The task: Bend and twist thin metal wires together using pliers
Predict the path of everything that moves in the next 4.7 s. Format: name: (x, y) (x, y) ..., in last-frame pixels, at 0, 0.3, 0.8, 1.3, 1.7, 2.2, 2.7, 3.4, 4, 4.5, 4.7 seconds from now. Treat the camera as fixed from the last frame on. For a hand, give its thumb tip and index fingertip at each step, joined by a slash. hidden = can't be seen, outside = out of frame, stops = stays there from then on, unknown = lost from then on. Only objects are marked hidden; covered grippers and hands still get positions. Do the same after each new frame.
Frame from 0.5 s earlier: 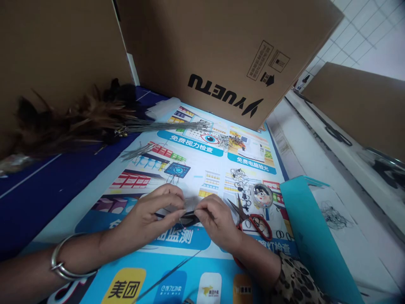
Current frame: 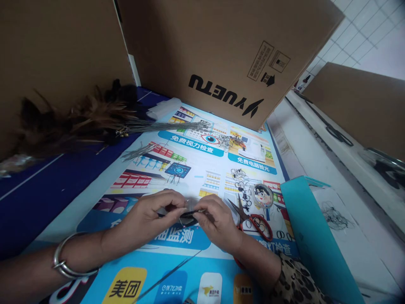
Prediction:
left hand: (183, 208)/(184, 211) (183, 207)/(184, 211) (183, 209)/(182, 216) (182, 210)/(181, 216) (182, 210)/(180, 217) (182, 209)/(180, 217) (182, 209)/(179, 216) (181, 208)/(180, 214) (181, 208)/(179, 215) (182, 211)/(181, 218) (181, 213)/(181, 219)
right hand: (197, 214)/(195, 211) (197, 215)/(200, 205) (201, 209)/(199, 197) (200, 208)/(197, 199) (203, 207)/(197, 206) (199, 212)/(197, 202) (194, 214)/(194, 209) (199, 215)/(194, 215) (207, 202)/(204, 202) (205, 202)/(202, 202) (202, 205)/(198, 205)

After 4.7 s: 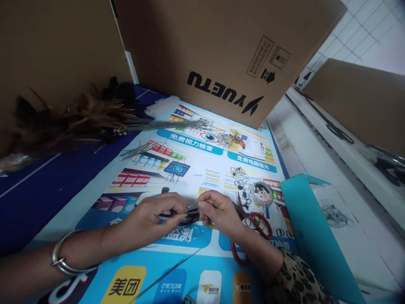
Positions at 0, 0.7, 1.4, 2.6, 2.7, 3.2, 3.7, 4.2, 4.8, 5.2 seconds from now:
left hand: (180, 212)/(180, 218) (182, 210)/(182, 217) (182, 213)/(182, 220) (184, 208)/(184, 213) (184, 208)/(185, 212) (183, 205)/(184, 208) (186, 203)/(183, 210) stops
right hand: (201, 203)/(197, 204) (199, 208)/(196, 203) (195, 211)/(193, 207) (202, 209)/(198, 207) (202, 210)/(198, 207) (199, 210)/(196, 207) (196, 212)/(193, 210) (195, 212)/(194, 211) (197, 211)/(195, 207) (197, 209)/(196, 213)

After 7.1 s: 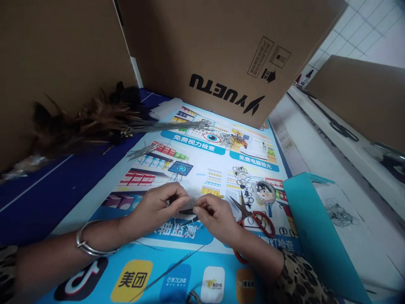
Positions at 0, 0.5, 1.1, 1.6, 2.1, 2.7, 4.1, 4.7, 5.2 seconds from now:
thin metal wire: (192, 201) (186, 196) (185, 184) (190, 175) (192, 183) (192, 187) (190, 192) stops
yellow-handled pliers: (192, 214) (203, 214) (209, 210) (224, 187) (217, 190) (214, 193) (215, 197) (212, 201) (211, 199)
left hand: (186, 197)/(182, 204) (183, 191)/(179, 197) (183, 178)/(178, 186) (187, 170)/(185, 177) (188, 176)/(186, 183) (188, 182)/(188, 186) (188, 183)/(185, 190) (189, 188)/(184, 196) (190, 186)/(186, 192)
right hand: (197, 209)/(196, 209) (212, 219)/(215, 216) (212, 216)/(208, 205) (223, 193)/(222, 184) (215, 197)/(217, 189) (211, 197)/(213, 192) (211, 204)/(212, 201) (207, 208)/(212, 213) (208, 205)/(211, 210)

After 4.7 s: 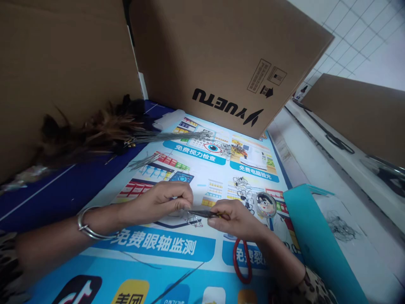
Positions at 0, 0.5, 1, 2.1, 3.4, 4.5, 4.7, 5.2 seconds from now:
thin metal wire: (190, 209) (190, 207) (190, 207) (191, 207) (185, 189) (172, 171) (175, 173) (193, 190)
thin looped metal wire: hidden hidden hidden hidden hidden (174, 203) (194, 208) (202, 204)
left hand: (191, 201)/(186, 210) (192, 198)/(187, 205) (194, 199)/(188, 206) (193, 200)/(187, 207) (186, 182)/(182, 189) (173, 162)/(170, 176) (177, 167)/(173, 180) (194, 181)/(188, 191)
right hand: (209, 222)/(213, 227) (209, 219)/(212, 223) (209, 219)/(213, 223) (209, 220)/(210, 225) (208, 214)/(208, 201) (182, 205)/(180, 204) (201, 207)/(197, 209) (210, 208)/(210, 211)

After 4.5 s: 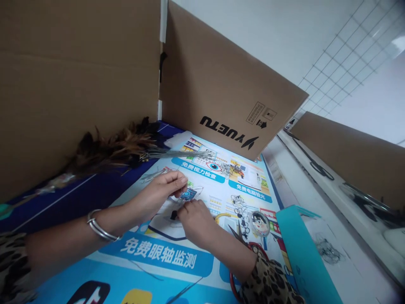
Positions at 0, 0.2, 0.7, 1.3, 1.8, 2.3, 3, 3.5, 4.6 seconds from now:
thin metal wire: (186, 186) (188, 188) (200, 203) (200, 205) (203, 217) (200, 217) (198, 213) (202, 219) (203, 220)
thin looped metal wire: (178, 216) (196, 222) (205, 218) (205, 222) (200, 229) (199, 229) (203, 228) (207, 235) (206, 237)
left hand: (188, 179)/(184, 190) (191, 183)/(186, 194) (202, 196)/(196, 204) (201, 201)/(199, 207) (202, 216)/(206, 216) (201, 213)/(199, 216) (197, 209)/(194, 212) (201, 218)/(197, 222) (201, 217)/(197, 222)
right hand: (185, 218)/(183, 217) (203, 221)/(199, 223) (211, 222)/(211, 224) (210, 221)/(209, 225) (205, 228)/(203, 233) (204, 228)/(202, 233) (208, 223)/(206, 227) (215, 214)/(214, 215) (211, 222)/(208, 219)

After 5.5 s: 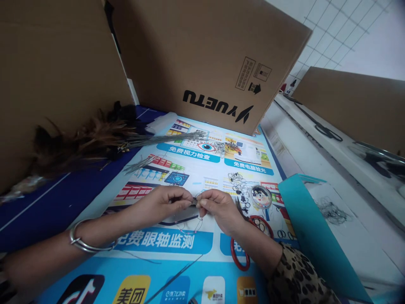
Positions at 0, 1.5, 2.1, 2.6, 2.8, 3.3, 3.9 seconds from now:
thin metal wire: (194, 202) (189, 201) (189, 198) (190, 194) (190, 194) (190, 195) (191, 200)
yellow-handled pliers: (198, 202) (209, 201) (217, 193) (215, 197) (211, 197) (213, 193) (207, 200)
left hand: (191, 202)/(191, 206) (188, 200)/(185, 205) (187, 198)/(185, 202) (187, 195)/(185, 199) (186, 194)/(186, 199) (187, 196)/(188, 201) (187, 201)/(184, 207)
right hand: (202, 201)/(198, 200) (208, 216)/(209, 195) (213, 196)/(217, 195) (209, 201)/(213, 197) (207, 205)/(214, 198) (212, 198)/(216, 193) (206, 208)/(212, 200)

